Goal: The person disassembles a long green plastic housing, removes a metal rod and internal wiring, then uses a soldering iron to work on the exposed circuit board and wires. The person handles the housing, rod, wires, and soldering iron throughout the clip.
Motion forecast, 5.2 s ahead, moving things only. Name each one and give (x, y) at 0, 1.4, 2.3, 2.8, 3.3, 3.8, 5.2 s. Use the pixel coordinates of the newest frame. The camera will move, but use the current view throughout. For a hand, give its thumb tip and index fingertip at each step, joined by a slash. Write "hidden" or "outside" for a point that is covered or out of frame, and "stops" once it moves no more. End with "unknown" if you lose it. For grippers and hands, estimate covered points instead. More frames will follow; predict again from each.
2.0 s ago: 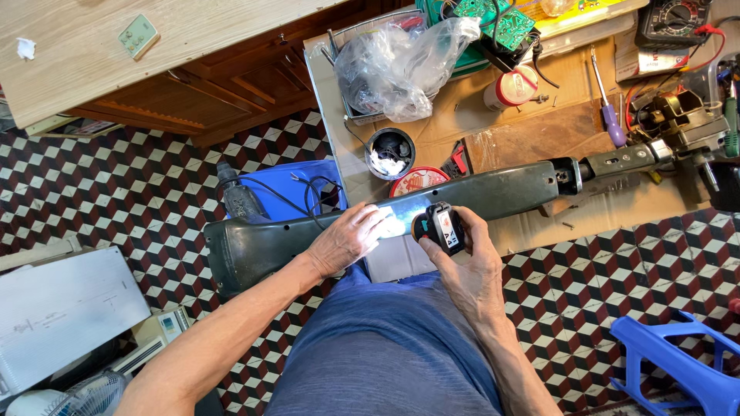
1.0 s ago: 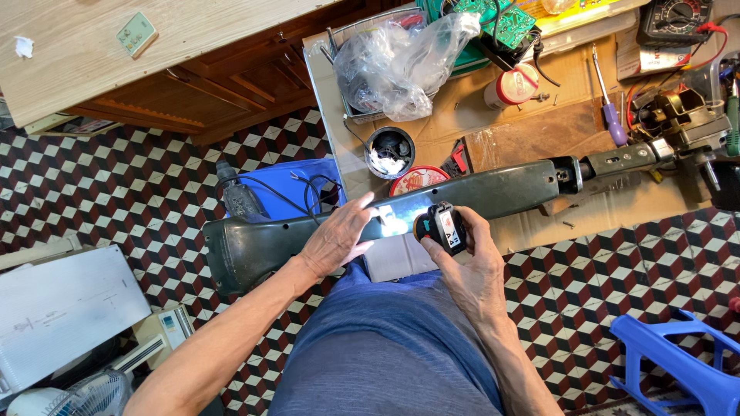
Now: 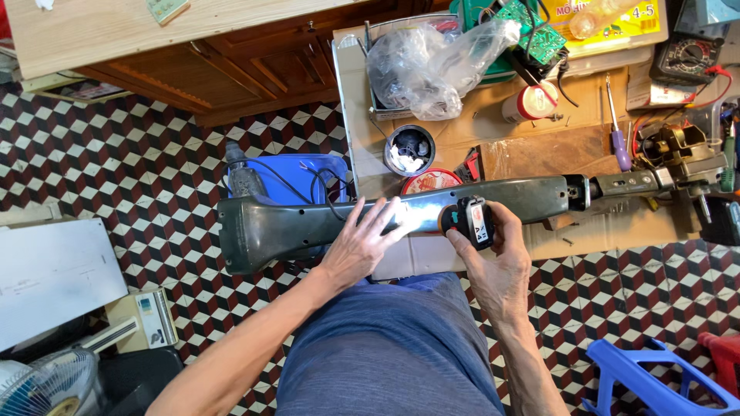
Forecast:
black headlamp with white label: (468, 223) (264, 215) (266, 233) (267, 263) (278, 264) (266, 288) (260, 308)
left hand: (384, 241)/(409, 220) (298, 259)/(291, 214) (297, 242)/(294, 204) (299, 247)/(294, 203) (291, 232)/(295, 201) (286, 235)/(292, 199) (285, 230)/(290, 197)
right hand: (451, 236)/(485, 204) (301, 243)/(319, 190) (301, 267)/(312, 212) (306, 291)/(307, 234) (308, 296)/(313, 243) (303, 320)/(300, 260) (299, 353)/(277, 288)

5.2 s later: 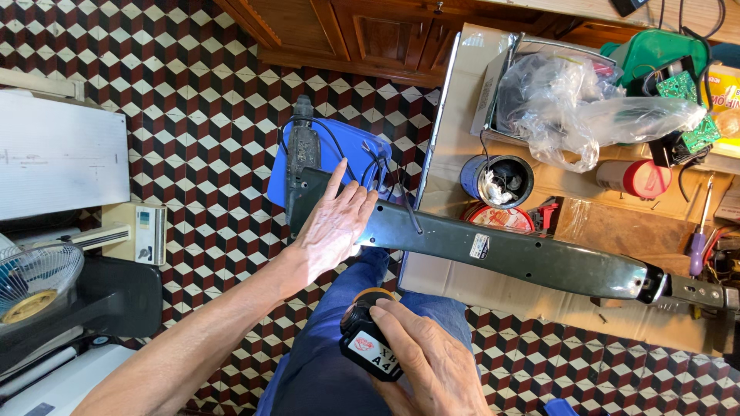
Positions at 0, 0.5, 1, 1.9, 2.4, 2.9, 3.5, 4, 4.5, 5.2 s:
black headlamp with white label: (372, 339) (377, 338) (488, 337) outside (685, 219) (667, 232) stops
purple-handled screwdriver: (701, 237) (701, 237) (701, 237) (701, 237) (701, 237) (699, 205) outside (500, 317) (401, 283) (386, 282)
long green plastic housing cover: (471, 244) (468, 245) (477, 244) (457, 225) (457, 225) (457, 225) (457, 225) (502, 259) (496, 249) (501, 237)
left hand: (356, 220)/(371, 187) (355, 221)/(370, 189) (368, 247)/(389, 188) (383, 263)/(374, 212) unknown
right hand: (369, 377)/(378, 310) (376, 376)/(384, 309) (448, 344)/(502, 294) (704, 252)/outside (645, 224)/(664, 202) (678, 231)/(698, 231) outside (490, 303)/(511, 282) (396, 275)/(408, 257) (384, 275)/(398, 259)

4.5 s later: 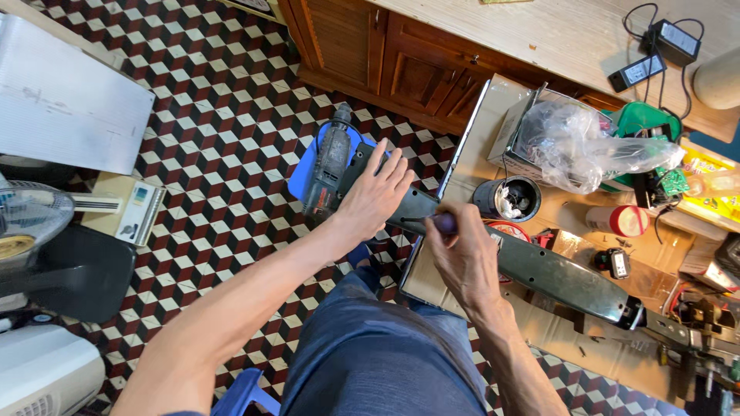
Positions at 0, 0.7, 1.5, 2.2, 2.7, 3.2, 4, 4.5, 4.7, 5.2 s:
purple-handled screwdriver: (437, 222) (419, 226) (425, 221) (417, 223) (409, 224) (406, 223) hidden hidden hidden hidden
right hand: (426, 224)/(441, 208) (411, 228)/(428, 215) (412, 220)/(441, 222) (408, 227)/(431, 222) (406, 230)/(419, 216) (411, 230)/(427, 220) (407, 224)/(422, 219) (402, 226)/(427, 206) (408, 224)/(429, 218) (404, 224)/(433, 222)

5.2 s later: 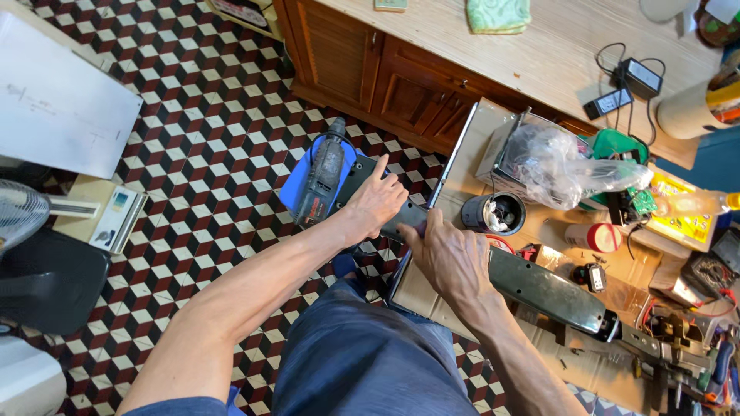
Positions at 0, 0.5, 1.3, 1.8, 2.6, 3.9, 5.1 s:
purple-handled screwdriver: hidden hidden hidden hidden hidden (437, 224) (595, 293)
left hand: (370, 231)/(396, 193) (370, 230)/(393, 193) (372, 231)/(394, 193) (372, 233)/(395, 192) (373, 230)/(395, 194) (373, 228)/(396, 189) (373, 224)/(405, 180)
right hand: (402, 233)/(429, 232) (408, 234)/(431, 231) (403, 237)/(421, 219) (408, 235)/(424, 224) (407, 229)/(406, 211) (427, 221)/(436, 200) (637, 305)/(638, 303)

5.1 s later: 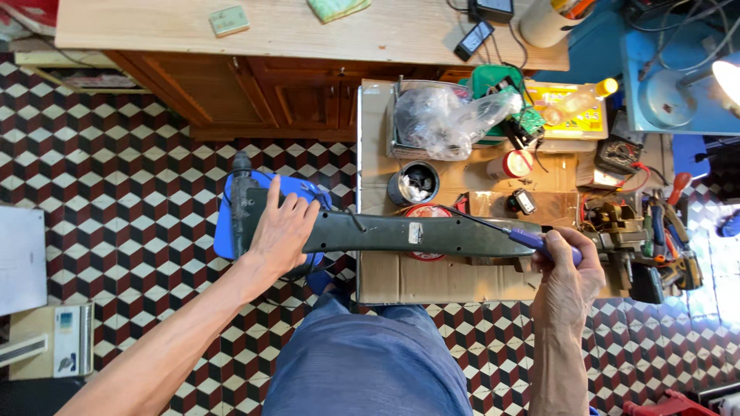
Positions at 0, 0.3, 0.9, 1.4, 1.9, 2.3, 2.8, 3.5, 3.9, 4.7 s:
purple-handled screwdriver: (518, 237) (552, 229) (517, 189) (520, 197) (525, 204) (531, 215) (525, 215) (510, 227) (575, 262) hidden
long green plastic housing cover: (405, 233) (406, 231) (415, 228) (415, 226) (423, 224) (422, 222) (405, 228) (409, 224) (412, 227) (416, 230)
left hand: (301, 256)/(311, 202) (301, 254)/(315, 196) (310, 256)/(322, 193) (305, 235)/(315, 194) (414, 225)/(406, 184) (489, 231)/(480, 190) (442, 258)/(467, 207) (460, 208)/(460, 194) (466, 210)/(466, 200) (446, 229)/(451, 209)
right hand: (555, 235)/(557, 231) (586, 227)/(587, 225) (538, 181)/(537, 184) (544, 188)/(542, 192) (553, 196)/(549, 197) (563, 208)/(557, 208) (561, 212)/(556, 212) (548, 219)/(541, 220) (608, 262)/(591, 256) (482, 278)/(483, 274)

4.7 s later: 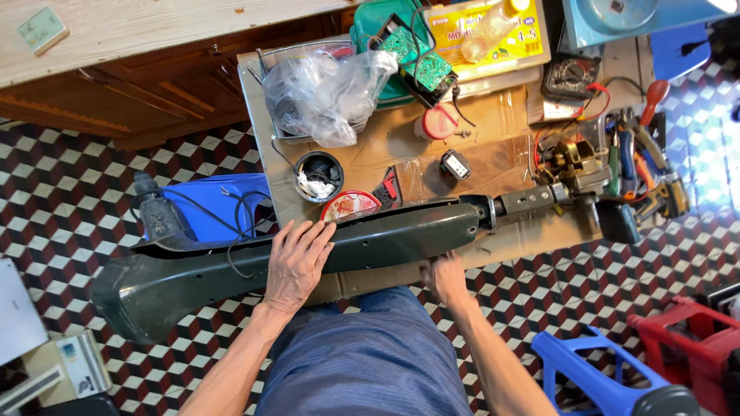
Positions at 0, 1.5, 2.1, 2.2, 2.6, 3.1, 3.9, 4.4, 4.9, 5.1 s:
long green plastic housing cover: (289, 260) (291, 257) (307, 233) (304, 235) (306, 246) (297, 233) (275, 261) (257, 287) (249, 284) (233, 308)
metal rod: hidden (350, 258) (348, 243) (347, 244) (353, 244) (339, 252) (321, 269) (295, 296) stops
bundle of internal wires: hidden hidden (294, 262) (293, 262) (298, 267) (298, 264) (236, 263) (249, 304) (260, 356) (224, 347)
left hand: (331, 246)/(331, 223) (226, 295)/(236, 278) (214, 291)/(224, 276) (222, 288)/(232, 274) (234, 251)/(257, 239) (244, 277)/(259, 276) (226, 263)/(253, 251) (212, 311)/(240, 300) (215, 365)/(242, 364) (178, 373)/(185, 354)
right hand: (423, 263)/(424, 258) (341, 307)/(338, 243) (353, 294)/(357, 233) (351, 297)/(356, 237) (351, 308)/(355, 243) (349, 300)/(356, 235) (334, 320)/(330, 250) (313, 341)/(316, 274) (290, 335)/(292, 267) (293, 361)/(292, 281)

